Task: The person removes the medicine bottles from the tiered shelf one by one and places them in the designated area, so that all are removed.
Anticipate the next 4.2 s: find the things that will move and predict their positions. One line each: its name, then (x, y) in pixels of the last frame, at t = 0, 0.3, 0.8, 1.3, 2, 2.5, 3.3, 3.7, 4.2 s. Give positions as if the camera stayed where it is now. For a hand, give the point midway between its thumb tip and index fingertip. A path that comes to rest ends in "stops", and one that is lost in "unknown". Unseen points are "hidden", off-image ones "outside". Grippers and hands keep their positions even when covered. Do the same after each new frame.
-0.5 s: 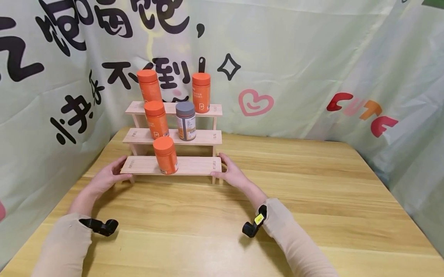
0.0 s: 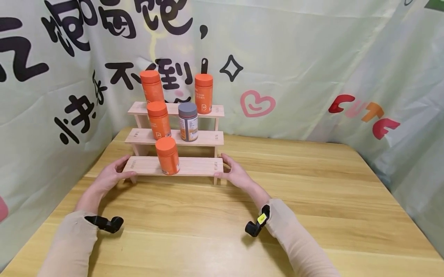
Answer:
wooden three-tier shelf: (175, 141) (175, 141) (184, 143) (196, 144) (212, 148) (216, 150) stops
orange medicine bottle: (203, 94) (204, 94) (213, 96) (226, 99) (245, 103) (250, 105) stops
orange medicine bottle: (152, 88) (153, 89) (161, 90) (174, 92) (192, 95) (197, 96) stops
gray-capped medicine bottle: (188, 122) (188, 122) (197, 125) (210, 127) (227, 131) (232, 133) stops
orange medicine bottle: (159, 120) (159, 120) (167, 122) (180, 125) (197, 129) (202, 130) stops
left hand: (135, 163) (136, 163) (142, 166) (153, 168) (167, 171) stops
right hand: (221, 164) (222, 164) (229, 167) (242, 171) (258, 178) (263, 181) (284, 148) (274, 118) (259, 99)

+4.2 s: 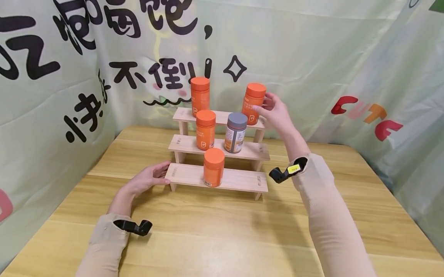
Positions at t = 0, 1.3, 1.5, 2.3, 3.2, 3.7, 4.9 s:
orange medicine bottle: (253, 104) (294, 112) (299, 126) (289, 152) stops
right hand: (262, 99) (298, 109) (303, 123) (295, 151) (302, 147) (310, 131) (254, 88)

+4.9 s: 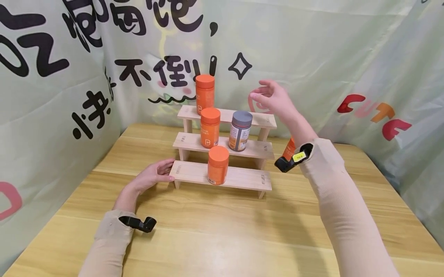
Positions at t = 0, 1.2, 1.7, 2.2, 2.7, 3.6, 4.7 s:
orange medicine bottle: (205, 94) (205, 94) (205, 94) (210, 87) (238, 78) (309, 109) (325, 151)
right hand: (260, 86) (209, 86) (206, 88) (213, 80) (241, 69) (315, 101) (333, 147)

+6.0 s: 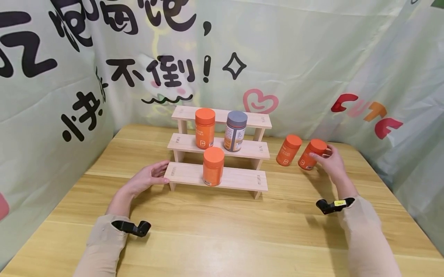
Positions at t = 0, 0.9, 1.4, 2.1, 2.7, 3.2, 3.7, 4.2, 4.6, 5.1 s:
gray-capped medicine bottle: (234, 131) (234, 131) (234, 131) (234, 131) (235, 131) (235, 131) (238, 133) (259, 131) (283, 133) (302, 148)
right hand: (324, 148) (314, 121) (285, 119) (252, 125) (240, 128) (239, 128) (241, 130) (264, 128) (288, 129) (308, 145)

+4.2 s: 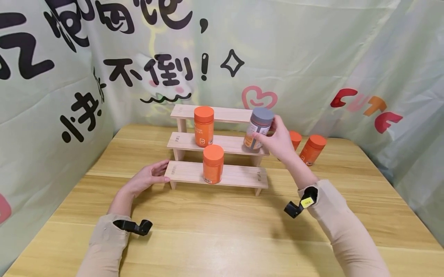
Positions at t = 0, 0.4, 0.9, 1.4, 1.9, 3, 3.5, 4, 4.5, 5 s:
gray-capped medicine bottle: (258, 129) (282, 130) (301, 144) (298, 158) (297, 162) (296, 164) stops
right hand: (263, 125) (287, 126) (308, 141) (304, 157) (304, 161) (302, 163) (307, 161) (319, 148) (305, 126) (276, 112)

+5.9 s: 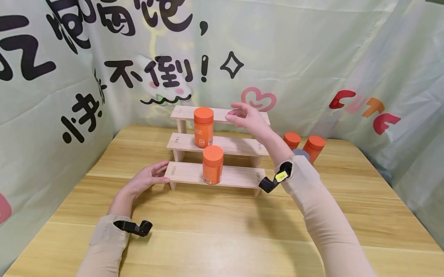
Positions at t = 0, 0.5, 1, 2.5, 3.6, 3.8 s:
orange medicine bottle: (203, 128) (203, 128) (203, 128) (251, 118) (321, 136) (328, 141)
right hand: (232, 111) (216, 116) (207, 120) (256, 110) (331, 127) (337, 134)

